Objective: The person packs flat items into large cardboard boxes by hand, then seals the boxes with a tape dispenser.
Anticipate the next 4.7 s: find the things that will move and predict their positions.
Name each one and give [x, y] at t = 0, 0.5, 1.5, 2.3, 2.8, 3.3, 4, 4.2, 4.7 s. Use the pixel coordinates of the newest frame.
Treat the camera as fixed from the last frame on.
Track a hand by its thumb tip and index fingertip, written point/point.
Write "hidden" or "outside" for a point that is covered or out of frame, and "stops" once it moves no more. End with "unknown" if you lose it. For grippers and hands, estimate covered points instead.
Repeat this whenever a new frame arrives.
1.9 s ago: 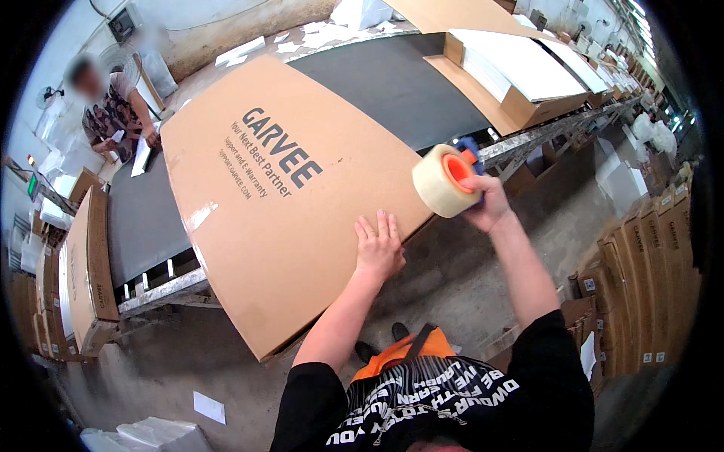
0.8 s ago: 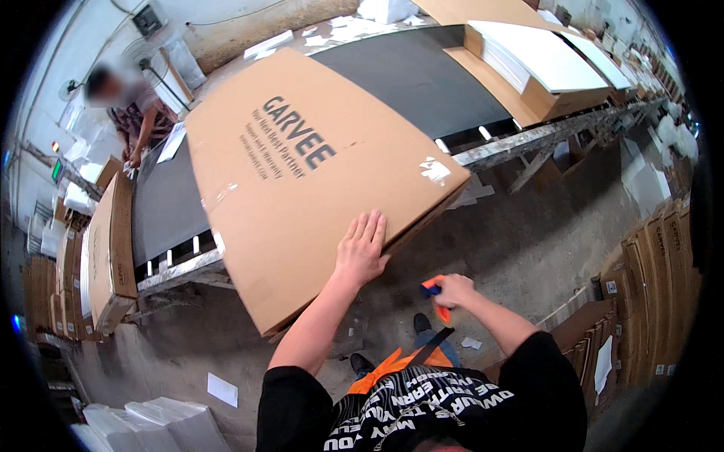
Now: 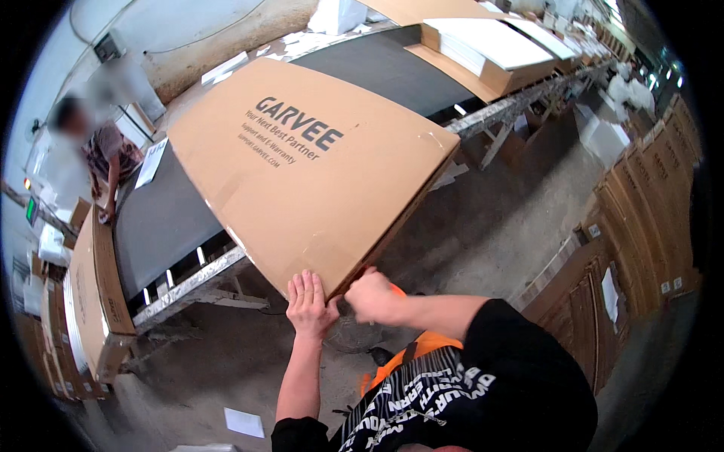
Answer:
closed GARVEE cardboard box: [308, 169] [312, 168] [337, 145] [299, 195] [319, 214] [312, 239] [313, 195] [316, 188] [360, 150]
blue and orange tape dispenser: [385, 292] [475, 189] [418, 239] [272, 328] [272, 320] [304, 349] [351, 352] [420, 331] [456, 239]
left hand: [336, 295]/[315, 274] [316, 317]/[295, 298] [432, 190]/[432, 188] [313, 319]/[324, 303] [299, 326]/[333, 301] [298, 351]/[319, 302] [292, 343]/[310, 327] [341, 303]/[356, 279] [415, 212]/[403, 164]
right hand: [371, 314]/[369, 303] [489, 180]/[467, 166] [439, 219]/[433, 206] [268, 333]/[283, 314] [279, 346]/[281, 326] [307, 364]/[315, 336] [358, 367]/[360, 345] [423, 338]/[434, 314] [476, 223]/[460, 203]

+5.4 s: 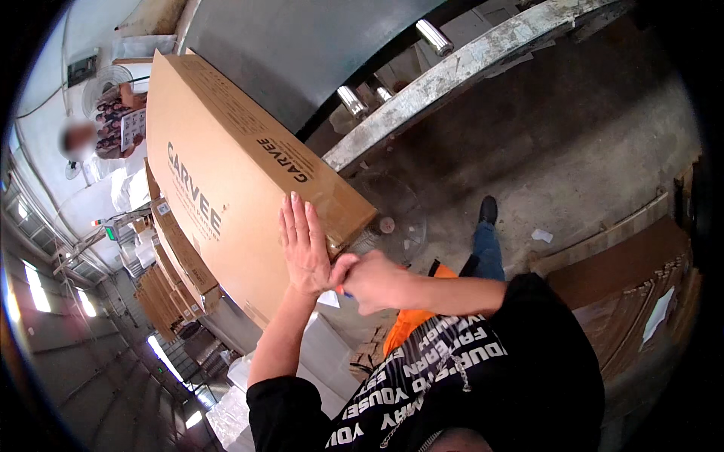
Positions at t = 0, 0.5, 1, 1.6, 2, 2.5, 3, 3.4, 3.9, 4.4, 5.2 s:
closed GARVEE cardboard box: [232, 198] [234, 184] [218, 209] [209, 242] [193, 253] [191, 209] [193, 171] [196, 178] [203, 193] [226, 205] [214, 248]
blue and orange tape dispenser: [345, 288] [389, 194] [387, 262] [256, 303] [276, 304] [199, 200] [196, 271] stops
left hand: [364, 257]/[307, 200] [364, 256]/[304, 203] [363, 238]/[328, 200] [274, 295]/[264, 288] [204, 286]/[201, 290] [233, 286]/[225, 287] [227, 230]/[221, 231] [232, 233]/[226, 233] [230, 244]/[223, 236] [235, 264]/[227, 261] [258, 294]/[236, 283]
right hand: [368, 302]/[361, 286] [396, 198]/[360, 189] [406, 278]/[378, 261] [322, 254]/[304, 208] [265, 323]/[255, 300] [199, 212]/[191, 192] [205, 86]/[226, 69] [183, 72]/[178, 47] [174, 69]/[185, 57] [223, 75]/[236, 54] [269, 271]/[258, 263]

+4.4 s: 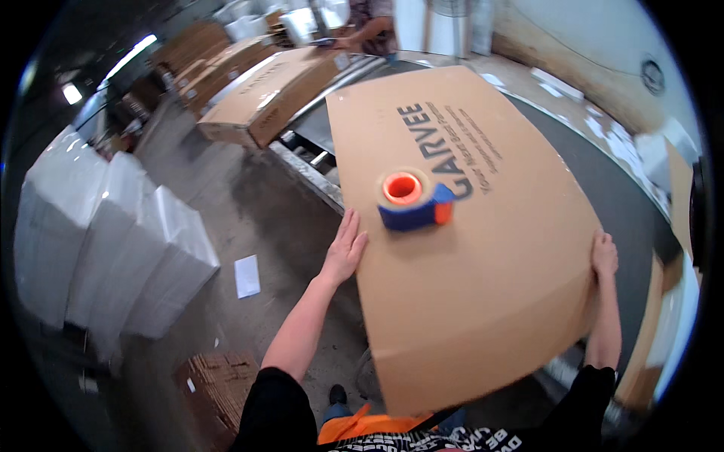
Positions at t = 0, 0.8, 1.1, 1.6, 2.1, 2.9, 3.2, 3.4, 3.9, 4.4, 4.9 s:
closed GARVEE cardboard box: [464, 226] [438, 236] [435, 227] [435, 224] [435, 199] [411, 181] [423, 189] [423, 191] [433, 201] [418, 205] [400, 194]
blue and orange tape dispenser: [411, 200] [411, 200] [411, 200] [411, 200] [411, 200] [457, 237] [478, 236] [463, 234] [519, 246] [449, 294] [368, 334]
left hand: [360, 236]/[354, 215] [306, 270]/[324, 237] [344, 292]/[378, 247] [343, 295]/[372, 257] [390, 316]/[424, 274] [415, 330]/[451, 299] [411, 327]/[448, 292] [411, 315]/[442, 278] [406, 309]/[438, 280] [398, 309]/[433, 284] [326, 286]/[345, 250]
right hand: [597, 230]/[602, 234] [447, 350]/[472, 343] [505, 325]/[526, 315] [465, 387]/[465, 369] [518, 338]/[533, 342] [451, 259]/[448, 239] [469, 234]/[501, 266] [477, 220]/[494, 232] [518, 266]/[535, 251] [438, 361]/[449, 356] [350, 335]/[369, 321]

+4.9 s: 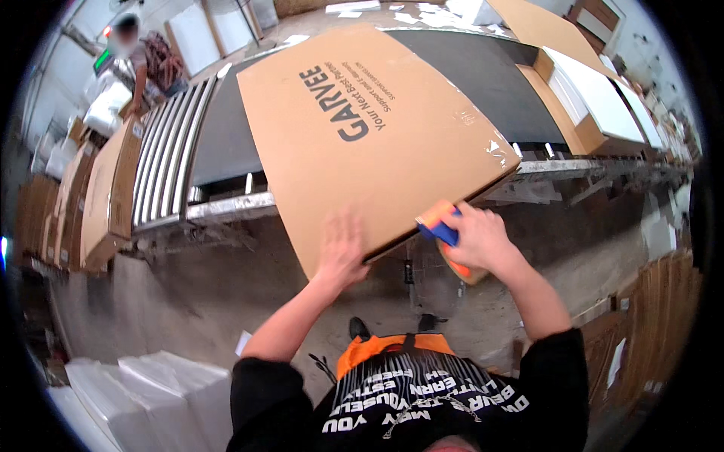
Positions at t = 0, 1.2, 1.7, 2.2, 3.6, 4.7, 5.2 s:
closed GARVEE cardboard box: [368, 141] [359, 154] [368, 150] [390, 152] [344, 194] [383, 154] [403, 146]
blue and orange tape dispenser: [452, 240] [535, 164] [477, 232] [392, 292] [330, 330] [445, 357] [515, 333]
left hand: [372, 260]/[365, 216] [302, 303]/[284, 261] [315, 281]/[304, 245] [462, 223]/[459, 212] [296, 295]/[336, 280] [426, 216]/[456, 199] [453, 181]/[465, 133]
right hand: [452, 247]/[448, 228] [544, 166]/[525, 149] [490, 239]/[479, 217] [409, 291]/[413, 266] [329, 334]/[347, 311] [434, 363]/[451, 350] [513, 343]/[525, 327]

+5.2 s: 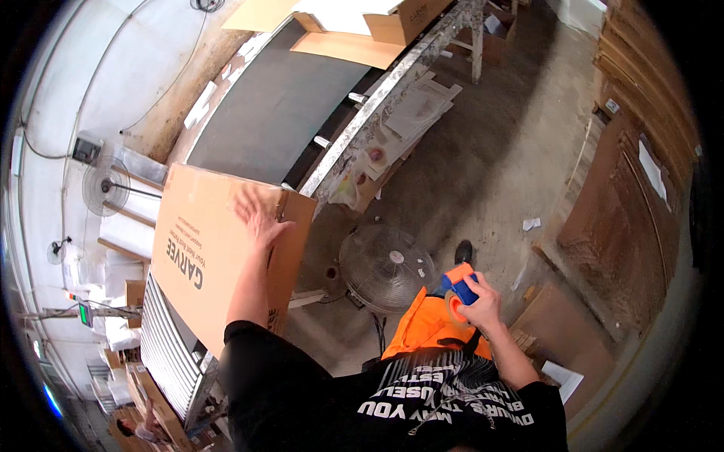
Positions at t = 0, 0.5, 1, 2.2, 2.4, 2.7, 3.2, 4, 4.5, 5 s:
closed GARVEE cardboard box: [224, 251] [216, 224] [218, 203] [217, 210] [216, 239] [200, 249] [202, 239] [199, 252] [201, 240] [184, 214]
blue and orange tape dispenser: [460, 290] [413, 203] [337, 197] [324, 278] [322, 227] [267, 214] [310, 175] [258, 194] [296, 172] [334, 174]
left hand: [289, 224]/[258, 188] [306, 226]/[254, 211] [313, 230]/[258, 220] [280, 224]/[240, 231] [257, 266]/[229, 285] [256, 271]/[232, 287] [261, 261]/[235, 267] [254, 272]/[242, 288] [260, 265]/[242, 277] [298, 204]/[275, 203]
right hand: [464, 302]/[470, 276] [422, 207]/[404, 184] [337, 194]/[313, 207] [345, 270]/[329, 276] [337, 221]/[317, 232] [263, 210]/[262, 210] [328, 160]/[308, 175] [268, 183]/[253, 200] [310, 155]/[297, 175] [353, 161]/[332, 169]

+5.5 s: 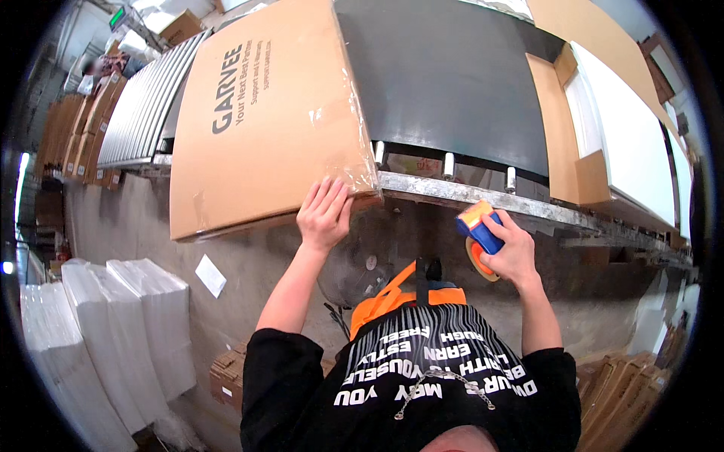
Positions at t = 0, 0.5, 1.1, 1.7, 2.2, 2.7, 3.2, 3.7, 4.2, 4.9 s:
closed GARVEE cardboard box: [271, 119] [278, 128] [290, 117] [313, 98] [273, 86] [552, 41] stops
blue and orange tape dispenser: [482, 237] [485, 278] [523, 305] [573, 316] [604, 284] [657, 268] [647, 201] [665, 204] stops
white foam sheet: [628, 130] [628, 130] [628, 130] [628, 130] [628, 130] [633, 153] [641, 152] [647, 156] [602, 138] [613, 141]
left hand: [348, 201]/[345, 189] [354, 197]/[350, 174] [343, 159]/[329, 145] [366, 202]/[324, 172] [317, 179]/[282, 161] [570, 166]/[552, 138] [591, 161]/[575, 131] [571, 184]/[563, 154] [591, 184]/[582, 153] [636, 218]/[633, 196]
right hand: [485, 251]/[486, 220] [479, 295]/[493, 269] [516, 320]/[528, 297] [566, 325]/[578, 306] [597, 294]/[608, 279] [659, 273]/[660, 274] [649, 204]/[647, 209] [660, 221]/[666, 207] [642, 221]/[647, 198] [657, 139]/[661, 125]

